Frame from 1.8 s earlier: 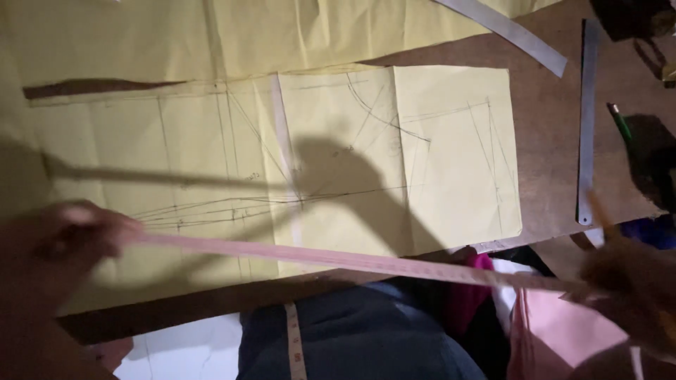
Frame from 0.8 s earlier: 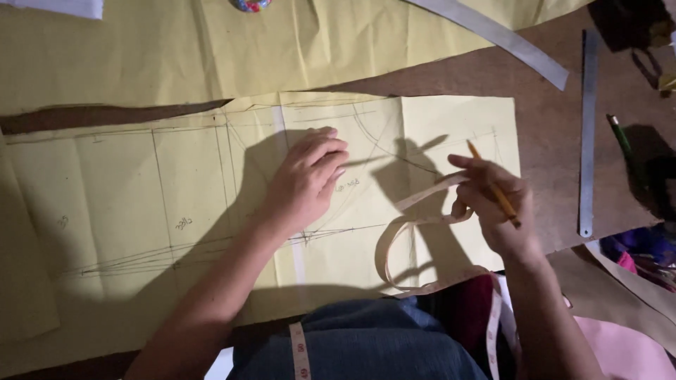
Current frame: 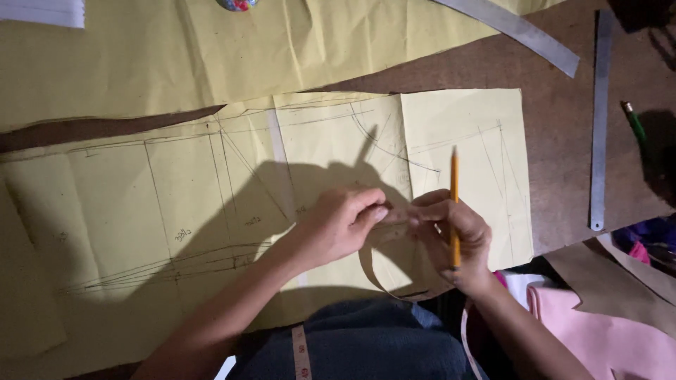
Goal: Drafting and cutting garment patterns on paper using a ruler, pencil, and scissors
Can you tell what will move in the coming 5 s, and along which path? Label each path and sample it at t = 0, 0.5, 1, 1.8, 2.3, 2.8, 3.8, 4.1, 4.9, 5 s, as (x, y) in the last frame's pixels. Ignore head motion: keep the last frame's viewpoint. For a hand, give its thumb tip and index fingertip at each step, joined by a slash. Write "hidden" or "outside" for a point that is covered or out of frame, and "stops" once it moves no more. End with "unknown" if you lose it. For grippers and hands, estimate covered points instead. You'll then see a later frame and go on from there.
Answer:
pink measuring tape: (396, 218) (415, 206) (379, 182) (385, 162) (389, 162) (401, 160) (403, 161) (407, 155) (493, 234) (494, 232)
orange pencil: (455, 208) (477, 210) (422, 189) (426, 181) (442, 174) (455, 157) (457, 156) (469, 155) (571, 183) (575, 184)
left hand: (375, 217)/(380, 220) (358, 186)/(363, 188) (353, 160)/(356, 160) (352, 150)/(360, 147) (356, 142)/(360, 145) (363, 136)/(362, 141) (363, 136)/(362, 142) (355, 131)/(363, 128) (359, 134)/(363, 124) (362, 140)/(369, 125)
right hand: (407, 222)/(411, 217) (460, 235)/(446, 215) (397, 199)/(390, 186) (414, 182)/(397, 173) (417, 175)/(412, 170) (434, 165)/(428, 162) (433, 165)/(427, 160) (442, 164)/(437, 154) (546, 180)/(543, 171) (544, 179)/(545, 172)

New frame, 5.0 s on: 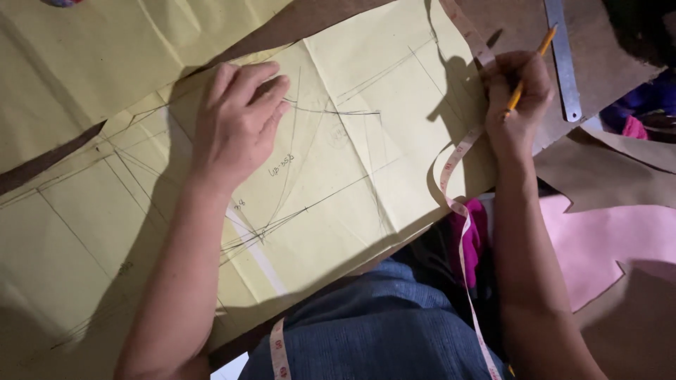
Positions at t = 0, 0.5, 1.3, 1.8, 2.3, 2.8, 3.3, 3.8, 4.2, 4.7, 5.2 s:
pink measuring tape: (461, 153) (465, 164) (301, 153) (295, 164) (301, 168) (316, 204) (326, 224) (314, 198) (316, 201) (322, 211) (325, 214)
orange pencil: (530, 72) (573, 95) (361, 162) (349, 193) (361, 218) (375, 290) (386, 300) (394, 311) (398, 312) (373, 264) (369, 266)
left hand: (285, 100)/(284, 80) (278, 95)/(283, 74) (268, 150)/(263, 131) (291, 146)/(275, 120) (250, 143)/(276, 100) (295, 143)/(277, 99) (300, 158)/(284, 109) (352, 263)/(358, 262) (348, 260)/(352, 255) (294, 179)/(307, 179) (301, 186)/(315, 184)
right hand: (497, 77)/(495, 69) (536, 78)/(538, 77) (324, 172)/(322, 159) (314, 206)/(306, 187) (332, 219)/(325, 204) (347, 278)/(343, 263) (361, 291)/(355, 275) (368, 294)/(357, 282) (367, 295)/(363, 286) (343, 261)/(342, 239) (349, 262)/(343, 244)

